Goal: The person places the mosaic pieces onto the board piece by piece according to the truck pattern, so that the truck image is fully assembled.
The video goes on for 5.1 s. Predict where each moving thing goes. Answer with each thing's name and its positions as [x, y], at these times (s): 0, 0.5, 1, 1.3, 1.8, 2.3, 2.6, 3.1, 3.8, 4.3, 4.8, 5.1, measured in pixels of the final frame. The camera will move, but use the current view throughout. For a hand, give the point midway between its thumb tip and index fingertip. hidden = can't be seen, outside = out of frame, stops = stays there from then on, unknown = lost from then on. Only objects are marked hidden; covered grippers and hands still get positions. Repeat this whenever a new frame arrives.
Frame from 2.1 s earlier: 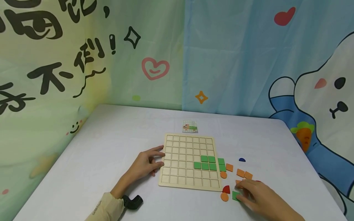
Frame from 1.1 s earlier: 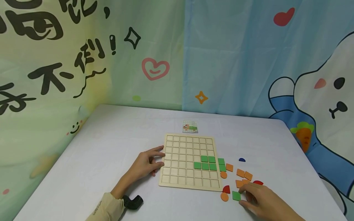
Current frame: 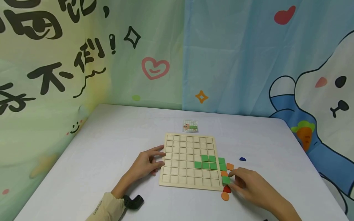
green square tile: [226, 180] [216, 169] [207, 162] [204, 160] [201, 159] [199, 158] stops
right hand: [230, 181] [220, 169] [212, 162] [209, 160] [206, 159] [204, 158] [203, 157] [209, 156] [227, 161] stops

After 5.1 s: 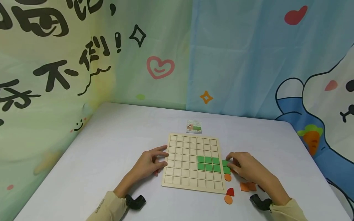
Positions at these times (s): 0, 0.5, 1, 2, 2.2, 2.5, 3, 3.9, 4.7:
green square tile: [225, 163] [226, 161] [226, 160] [219, 158] [215, 159] [210, 159] [204, 157] [195, 159] [193, 159]
right hand: [228, 162] [229, 160] [229, 161] [223, 159] [219, 160] [214, 159] [208, 158] [199, 158] [199, 158]

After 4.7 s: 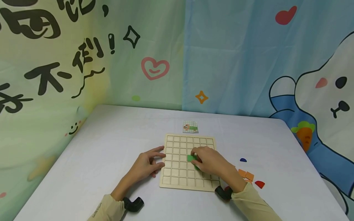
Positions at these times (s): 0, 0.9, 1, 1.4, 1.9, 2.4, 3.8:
green square tile: [223, 169] [223, 169] [223, 169] [224, 169] [224, 168] [223, 164] [192, 165]
right hand: [196, 158] [226, 165] [228, 166] [228, 169] [228, 169] [227, 165] [199, 164]

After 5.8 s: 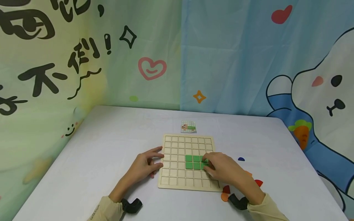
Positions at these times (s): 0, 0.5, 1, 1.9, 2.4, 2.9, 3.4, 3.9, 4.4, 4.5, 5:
orange square tile: hidden hidden [228, 167] [230, 167] [230, 167] [222, 163] [208, 163] [198, 165] [190, 166] [189, 166] [185, 165]
right hand: [206, 164] [222, 165] [231, 168] [234, 169] [234, 168] [226, 164] [213, 164] [204, 164] [196, 165] [194, 165] [191, 164]

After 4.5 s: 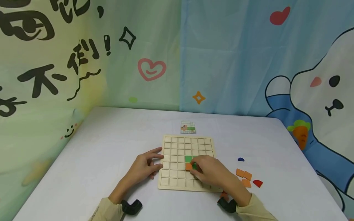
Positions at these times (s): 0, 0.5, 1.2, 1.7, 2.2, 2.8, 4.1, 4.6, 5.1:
orange square tile: [189, 167] [185, 166] [182, 166] stops
right hand: [194, 166] [190, 165] [188, 165] [189, 164] [201, 164] [222, 164] [242, 173] stops

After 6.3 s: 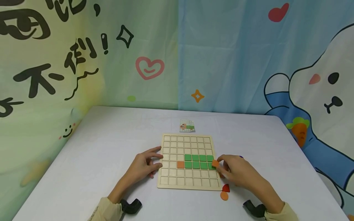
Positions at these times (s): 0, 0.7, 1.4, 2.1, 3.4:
orange square tile: [216, 163] [198, 166] [185, 165] [174, 164] [173, 165]
right hand: [219, 164] [203, 166] [191, 164] [181, 163] [186, 164]

